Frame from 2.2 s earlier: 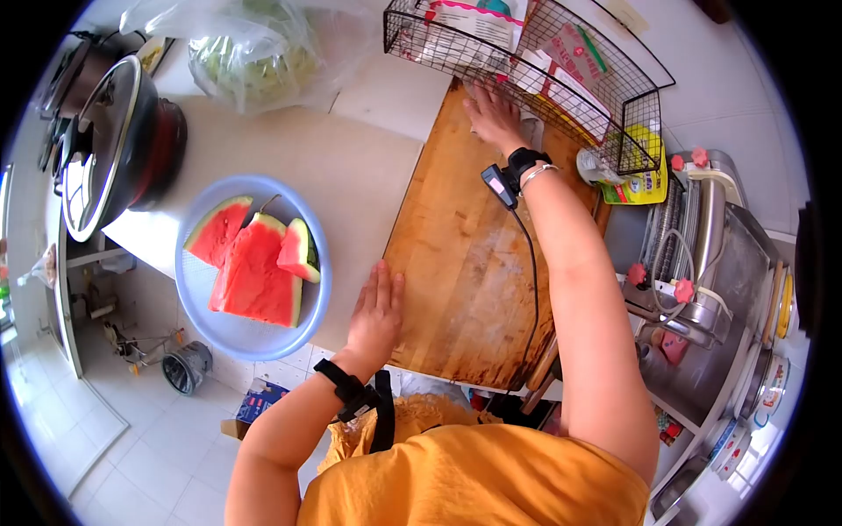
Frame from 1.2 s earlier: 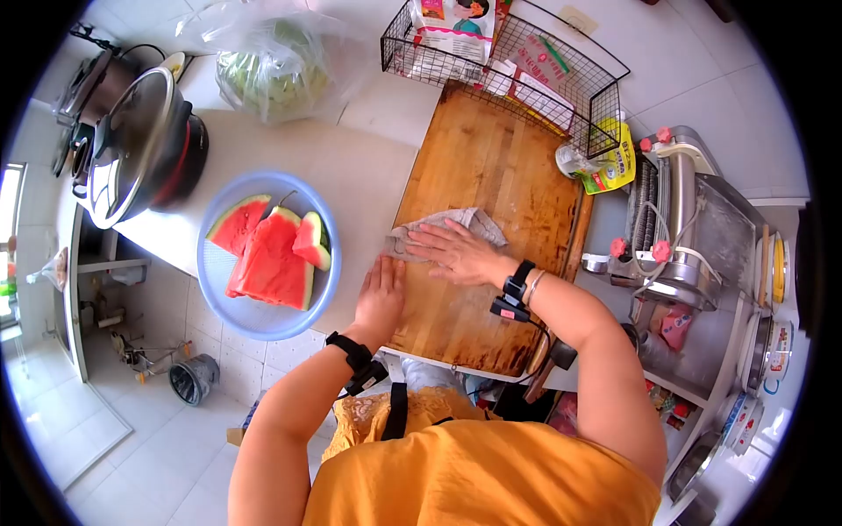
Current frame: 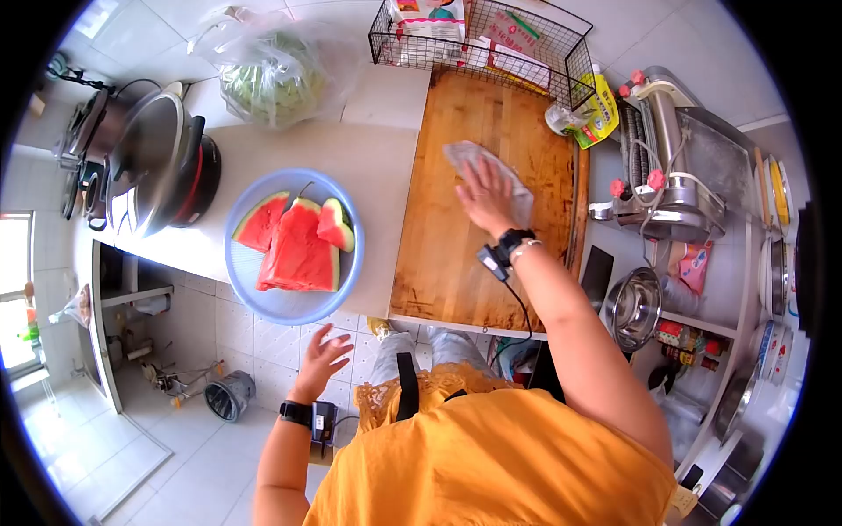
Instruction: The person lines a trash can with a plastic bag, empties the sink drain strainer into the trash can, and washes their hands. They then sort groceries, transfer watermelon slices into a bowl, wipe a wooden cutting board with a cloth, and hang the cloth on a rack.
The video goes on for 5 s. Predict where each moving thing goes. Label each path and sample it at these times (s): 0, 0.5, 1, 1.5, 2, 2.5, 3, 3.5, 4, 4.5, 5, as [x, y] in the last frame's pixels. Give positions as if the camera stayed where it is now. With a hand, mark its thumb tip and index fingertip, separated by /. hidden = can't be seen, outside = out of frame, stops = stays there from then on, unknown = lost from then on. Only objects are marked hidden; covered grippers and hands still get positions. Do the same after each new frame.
gray-white cleaning cloth: [489, 179] [551, 221] [531, 221] [517, 193] [443, 302] [394, 225] [397, 152] [285, 158] [292, 242] [165, 239] [304, 252]
blue basket of watermelon slices: [295, 246] [298, 244] [291, 247] [270, 251] [268, 236] [264, 241] [268, 245] [240, 308] [178, 343] [179, 377] [194, 335]
left hand: [322, 331]/[329, 323] [287, 309]/[289, 306] [270, 308]/[273, 304] [263, 309]/[265, 303] [260, 301]/[263, 296] [250, 305]/[253, 300] [262, 306]/[263, 290] [240, 368]/[241, 346] [192, 395]/[191, 377] [200, 424]/[194, 409] [186, 390]/[186, 366]
right hand: [448, 190]/[456, 162] [527, 209]/[546, 192] [509, 222]/[525, 196] [480, 192]/[496, 168] [426, 344]/[408, 323] [361, 218]/[387, 189] [368, 173]/[387, 147] [262, 162]/[266, 135] [293, 267]/[279, 240] [161, 258]/[158, 237] [298, 278]/[299, 247]

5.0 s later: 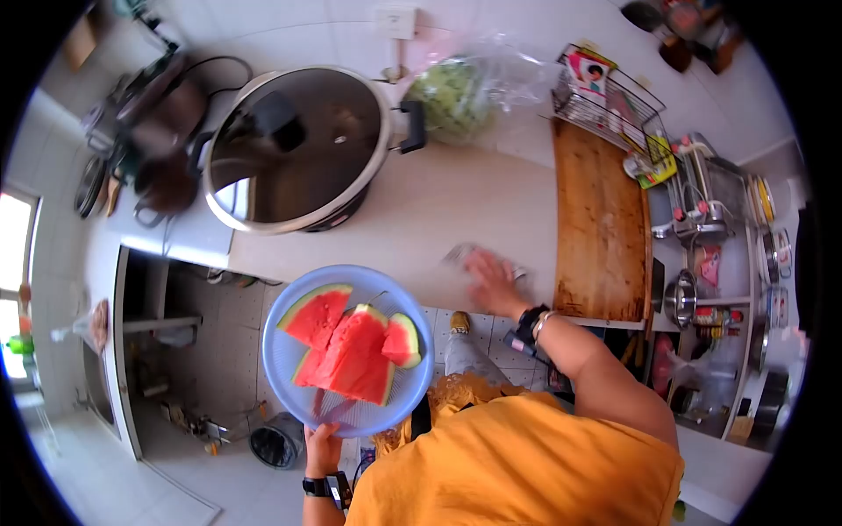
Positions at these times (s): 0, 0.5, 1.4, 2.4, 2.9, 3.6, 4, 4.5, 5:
gray-white cleaning cloth: [479, 260] [531, 236] [587, 322] [615, 329] [645, 331] [665, 272] [664, 263] [650, 234] [648, 267]
blue basket of watermelon slices: [347, 351] [409, 271] [397, 259] [386, 262] [376, 259] [393, 263] [412, 267] [406, 267] [398, 267]
left hand: [332, 422]/[323, 393] [380, 333]/[377, 306] [370, 319]/[373, 305] [366, 319]/[365, 313] [358, 316]/[361, 316] [375, 317]/[381, 318] [386, 330]/[390, 322] [376, 340]/[378, 337] [374, 329]/[380, 329]
right hand: [471, 285]/[471, 256] [515, 250]/[521, 226] [590, 337]/[594, 324] [613, 346]/[615, 337] [647, 334]/[650, 335] [670, 270]/[675, 266] [666, 262]/[674, 260] [648, 251]/[648, 234] [645, 276]/[650, 265]

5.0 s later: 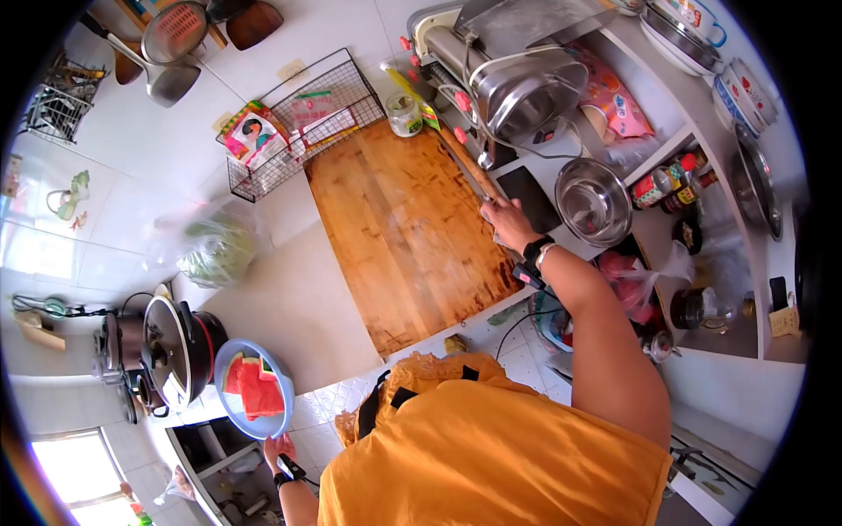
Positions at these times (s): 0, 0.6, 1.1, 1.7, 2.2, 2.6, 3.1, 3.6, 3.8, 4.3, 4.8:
gray-white cleaning cloth: [492, 213] [525, 283] [510, 302] [461, 341] [527, 288] [504, 240] [479, 273] [421, 320] [429, 325] [470, 284] [473, 258]
long wooden rolling pin: [475, 171] [475, 171] [475, 171] [475, 171] [475, 171] [475, 171] [475, 171] [467, 195] [478, 194] [461, 214] [463, 214]
left hand: [265, 430]/[273, 427] [264, 426]/[273, 425] [264, 424]/[272, 423] [273, 442]/[278, 436] [301, 461]/[307, 455] [300, 457]/[306, 451] [324, 427]/[330, 419] [415, 324]/[417, 302] [426, 329]/[429, 307] [467, 280]/[467, 255] [481, 257]/[470, 249]
right hand: [497, 224]/[490, 210] [528, 291]/[526, 275] [520, 292]/[527, 284] [484, 318]/[474, 307] [529, 270]/[531, 265] [516, 248]/[515, 243] [479, 285]/[478, 276] [520, 254]/[524, 236] [529, 257]/[535, 240] [496, 275]/[497, 272] [487, 287]/[495, 282]

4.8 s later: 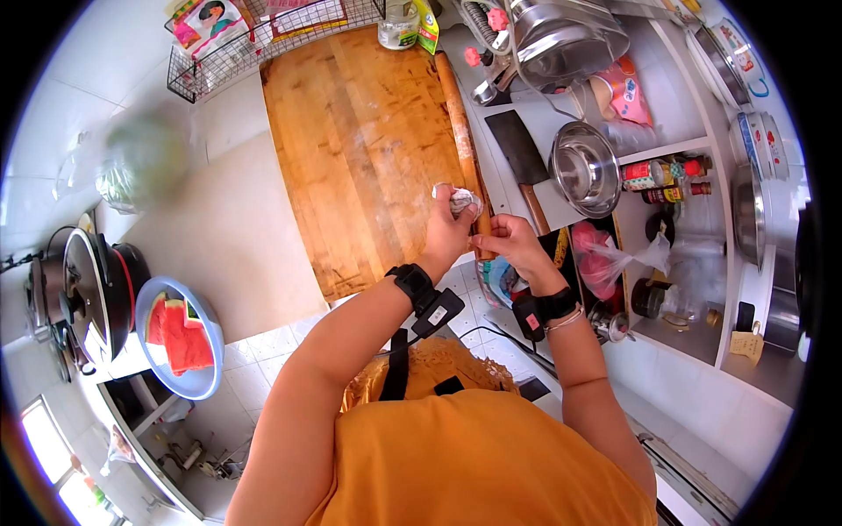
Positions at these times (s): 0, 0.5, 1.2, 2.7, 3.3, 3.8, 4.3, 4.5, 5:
gray-white cleaning cloth: [460, 201] [451, 221] [489, 222] [437, 275] [174, 475] [160, 497] [120, 486] [117, 493] [133, 492]
long wooden rolling pin: [464, 147] [482, 129] [476, 130] [476, 130] [476, 130] hidden hidden hidden hidden
left hand: [470, 201]/[458, 189] [451, 218]/[438, 199] [495, 226]/[483, 199] [236, 369]/[237, 354] [181, 493]/[187, 485] [149, 488]/[150, 486] [126, 495]/[125, 494] [122, 503]/[122, 502] [126, 488]/[127, 488]
right hand: [474, 237]/[483, 233] [516, 207]/[528, 194] [508, 224]/[511, 207] [451, 272]/[426, 260] [175, 480]/[169, 473] [137, 475]/[141, 477] [117, 483]/[122, 487] [112, 489]/[117, 493] [125, 485]/[123, 484]

